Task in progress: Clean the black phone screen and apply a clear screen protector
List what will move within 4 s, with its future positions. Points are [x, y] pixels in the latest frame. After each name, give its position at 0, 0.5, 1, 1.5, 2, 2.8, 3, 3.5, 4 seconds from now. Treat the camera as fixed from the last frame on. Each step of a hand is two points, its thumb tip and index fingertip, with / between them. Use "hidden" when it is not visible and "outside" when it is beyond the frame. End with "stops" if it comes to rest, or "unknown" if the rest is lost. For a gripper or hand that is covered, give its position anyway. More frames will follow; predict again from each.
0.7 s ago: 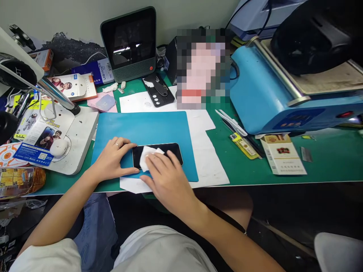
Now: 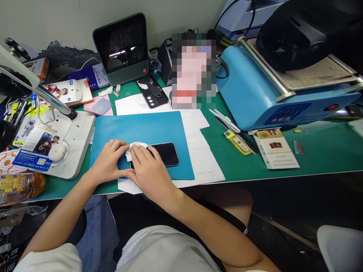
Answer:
white cleaning wipe: [136, 150] [145, 147] [153, 151] [131, 150] [174, 158] [173, 157] [175, 150] [174, 142] [174, 152]
left hand: [137, 173]/[132, 149] [137, 171]/[132, 148] [137, 171]/[134, 148] [135, 166]/[132, 144] [136, 169]/[134, 146] [135, 169]/[134, 146] [136, 169]/[134, 147] [136, 168]/[134, 146] [137, 171]/[135, 147]
right hand: [123, 169]/[128, 150] [131, 168]/[139, 148] [145, 174]/[149, 153] [118, 181]/[126, 152] [164, 187]/[167, 160] [163, 188]/[169, 161] [162, 184]/[170, 156] [164, 172]/[169, 144] [163, 183]/[165, 154]

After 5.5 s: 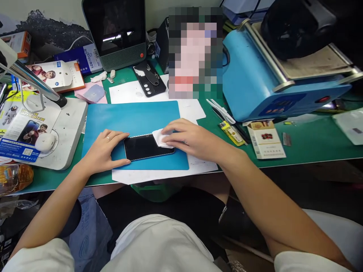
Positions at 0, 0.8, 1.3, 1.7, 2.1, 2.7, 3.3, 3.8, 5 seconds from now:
white cleaning wipe: [161, 138] [167, 141] [157, 134] [157, 133] [152, 132] [147, 134] [145, 135] [135, 149] [137, 156]
right hand: [169, 141]/[162, 145] [169, 143]/[176, 148] [155, 134]/[162, 139] [156, 132]/[161, 138] [152, 133]/[157, 138] [148, 134]/[153, 139] [142, 135]/[148, 139] [137, 151]/[145, 154] [137, 160]/[145, 164]

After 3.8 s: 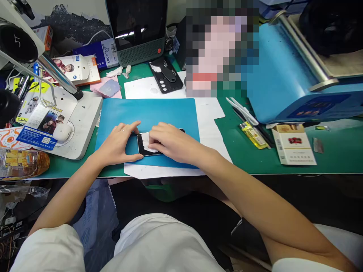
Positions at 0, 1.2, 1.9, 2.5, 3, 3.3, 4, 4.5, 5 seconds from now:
white cleaning wipe: [148, 142] [150, 150] [138, 150] [145, 146] [150, 148] [147, 148] [143, 150] [187, 149] [187, 141]
left hand: [143, 156]/[143, 123] [141, 157]/[146, 130] [141, 158]/[145, 130] [142, 159]/[146, 131] [143, 161]/[145, 131] stops
right hand: [151, 144]/[159, 148] [149, 154]/[158, 158] [139, 146]/[145, 152] [144, 146]/[152, 151] [149, 149]/[157, 155] [146, 147]/[153, 153] [144, 149]/[149, 156] [185, 149]/[195, 157] [191, 144]/[190, 149]

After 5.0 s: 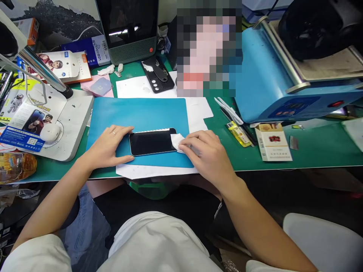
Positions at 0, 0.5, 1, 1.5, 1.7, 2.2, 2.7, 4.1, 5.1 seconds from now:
white cleaning wipe: [178, 141] [178, 134] [181, 144] [173, 138] [161, 131] [160, 131] [162, 132] [168, 133] [153, 119]
left hand: [135, 157]/[135, 130] [135, 158]/[136, 129] [135, 158]/[136, 129] [136, 159]/[137, 128] [136, 160]/[137, 128] [137, 162]/[138, 128] [137, 162]/[138, 128] [135, 165]/[136, 124] [137, 159]/[135, 122]
right hand: [181, 145]/[181, 149] [186, 144]/[177, 139] [189, 153]/[177, 150] [179, 152]/[167, 145] [165, 143]/[154, 137] [165, 143]/[150, 138] [166, 145]/[152, 138] [165, 150]/[156, 137] [138, 140]/[131, 143]

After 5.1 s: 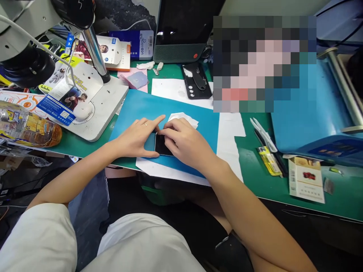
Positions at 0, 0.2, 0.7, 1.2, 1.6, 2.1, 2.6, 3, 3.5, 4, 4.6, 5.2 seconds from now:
white cleaning wipe: [184, 120] [184, 120] [184, 120] [184, 120] [184, 120] [184, 120] [184, 120] [184, 120] [184, 120] [184, 120] [184, 120] [177, 116]
clear screen protector with black border: hidden hidden hidden hidden hidden hidden [180, 143] [181, 140] [181, 139] [178, 140] [182, 119] [145, 108]
left hand: [158, 154]/[167, 117] [158, 155]/[167, 118] [158, 155]/[168, 118] [159, 154]/[170, 118] [159, 155]/[168, 117] [157, 153]/[169, 114] [158, 150]/[168, 115] [157, 147]/[170, 117] [159, 146]/[164, 125] [159, 147]/[161, 129] [163, 113]/[159, 118] [128, 109]/[129, 108]
right hand: [166, 136]/[157, 137] [165, 136]/[156, 136] [167, 135]/[156, 136] [166, 133]/[158, 137] [166, 132]/[159, 137] [172, 130]/[164, 133] [223, 135]/[212, 128] [223, 135]/[210, 126] [216, 140]/[206, 125] [204, 152]/[198, 131] [211, 106]/[206, 117] [180, 120]/[177, 123]

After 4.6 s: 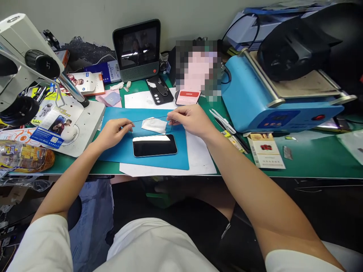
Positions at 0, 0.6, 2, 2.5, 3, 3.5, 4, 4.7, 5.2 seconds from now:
white cleaning wipe: [154, 125] [148, 124] [154, 143] [144, 150] [139, 146] [143, 151] [142, 149] [150, 155] [156, 144]
clear screen protector with black border: [151, 126] [122, 123] [126, 124] stops
left hand: [132, 125]/[133, 129] [105, 128]/[108, 126] unknown
right hand: [163, 113]/[167, 121] [150, 127]/[150, 130] [149, 154]/[140, 141] [138, 169]/[134, 151] [130, 173]/[133, 147] [128, 178]/[132, 147] [129, 178]/[133, 147] [139, 177]/[140, 148] [146, 168]/[147, 141]

